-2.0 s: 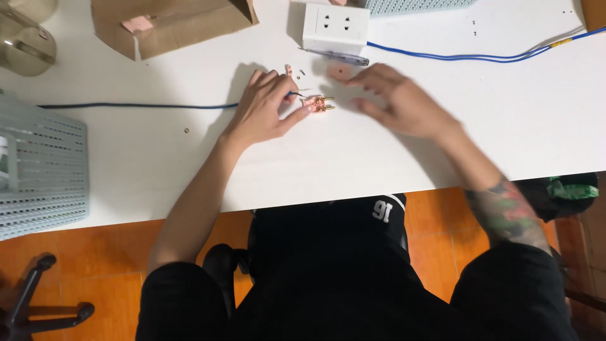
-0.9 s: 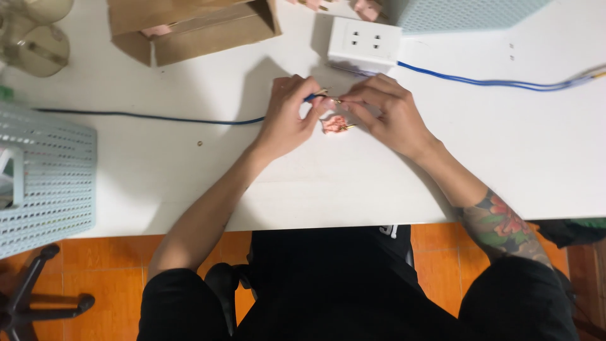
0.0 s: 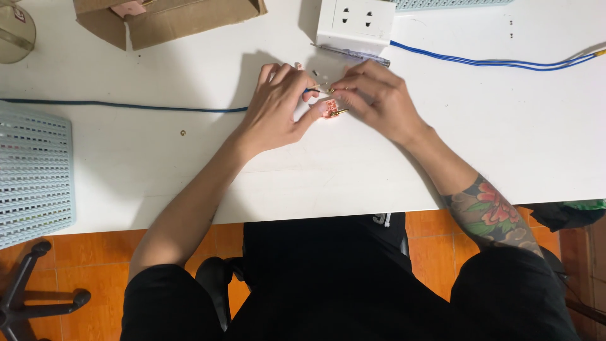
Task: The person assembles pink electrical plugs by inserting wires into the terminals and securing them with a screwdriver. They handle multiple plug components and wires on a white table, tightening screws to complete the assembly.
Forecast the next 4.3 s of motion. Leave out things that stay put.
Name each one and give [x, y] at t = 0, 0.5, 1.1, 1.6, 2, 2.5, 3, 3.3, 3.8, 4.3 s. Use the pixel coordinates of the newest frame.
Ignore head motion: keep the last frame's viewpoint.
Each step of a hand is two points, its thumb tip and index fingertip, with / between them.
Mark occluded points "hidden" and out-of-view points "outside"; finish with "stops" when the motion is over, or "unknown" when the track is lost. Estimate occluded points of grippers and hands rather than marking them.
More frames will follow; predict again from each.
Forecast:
dark blue cable: [161, 108] [165, 108] [167, 108] [173, 107] [174, 107] [171, 107] [171, 107] [171, 107] [169, 108] [162, 108]
brass plug pin: [333, 91] [342, 90] [338, 97] [333, 98] [334, 100] [336, 99] [336, 101] stops
left hand: [327, 108]/[309, 97] [327, 116]/[306, 105] [314, 97]/[306, 105] [321, 105]/[316, 103] [319, 113]/[326, 98] [316, 114]/[328, 96] [316, 113]/[331, 96] [316, 114]/[331, 98] [314, 109]/[324, 100] [316, 108]/[327, 100]
right hand: [337, 94]/[333, 87] [347, 93]/[344, 84] [342, 98]/[339, 92] [337, 103]/[335, 95] [336, 105]/[336, 99] [337, 104]/[336, 100] [341, 104]/[341, 102] [342, 106]/[344, 104] [381, 65]/[384, 53] [381, 47]/[365, 26]

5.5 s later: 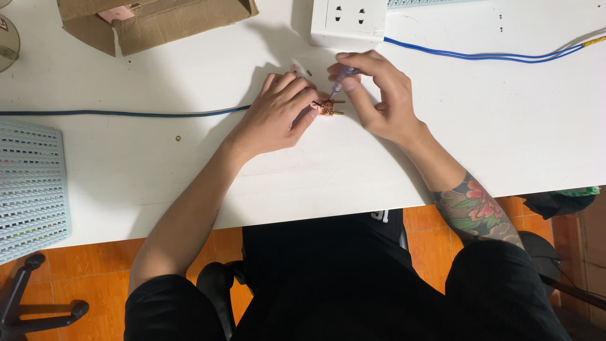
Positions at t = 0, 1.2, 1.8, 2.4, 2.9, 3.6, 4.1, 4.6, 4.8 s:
clear tester screwdriver: [340, 81] [340, 78] [343, 80] [347, 80] [354, 81] [354, 80] [363, 57] [358, 69] [358, 69]
right hand: [345, 80]/[343, 62] [339, 80]/[338, 64] [337, 83]/[335, 69] [337, 84]/[338, 65] [343, 83]/[336, 61] [339, 81]/[336, 68] [371, 63]/[372, 60] [337, 109]/[339, 98] [336, 109]/[338, 102]

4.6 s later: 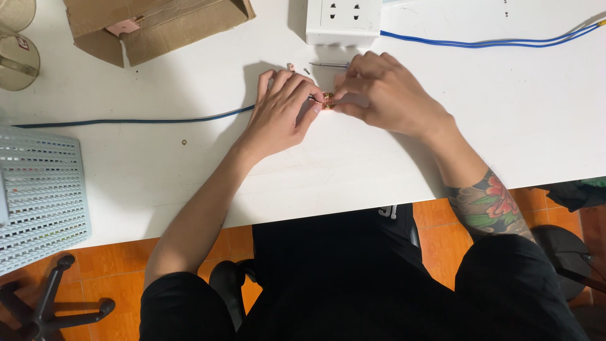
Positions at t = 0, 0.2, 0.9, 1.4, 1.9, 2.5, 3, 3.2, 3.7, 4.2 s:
right hand: [336, 107]/[337, 96] [335, 107]/[337, 100] [335, 110]/[331, 104] [335, 102]/[332, 97] [338, 101]/[338, 96] [332, 106]/[336, 102] [328, 105]/[330, 102] [329, 105]/[328, 103] [332, 109]/[322, 104] [335, 111]/[335, 109]

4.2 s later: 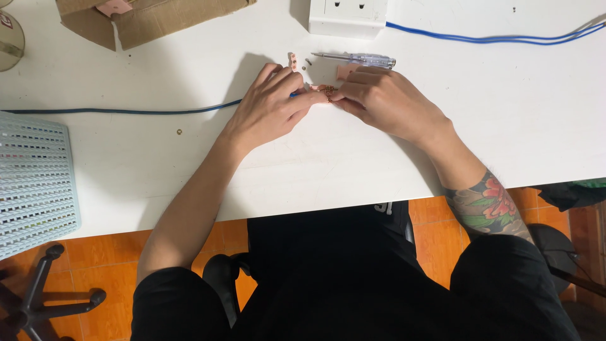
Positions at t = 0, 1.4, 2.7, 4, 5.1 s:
clear tester screwdriver: [357, 58] [349, 69] [348, 76] [335, 85] [336, 82]
left hand: [310, 95]/[321, 98] [304, 92]/[324, 99] [306, 94]/[323, 100] [305, 90]/[308, 101] [306, 91]/[318, 101]
right hand: [338, 105]/[337, 102] [360, 66]/[348, 33] [360, 73]/[342, 49] [340, 84]/[327, 69] [338, 86]/[336, 72]

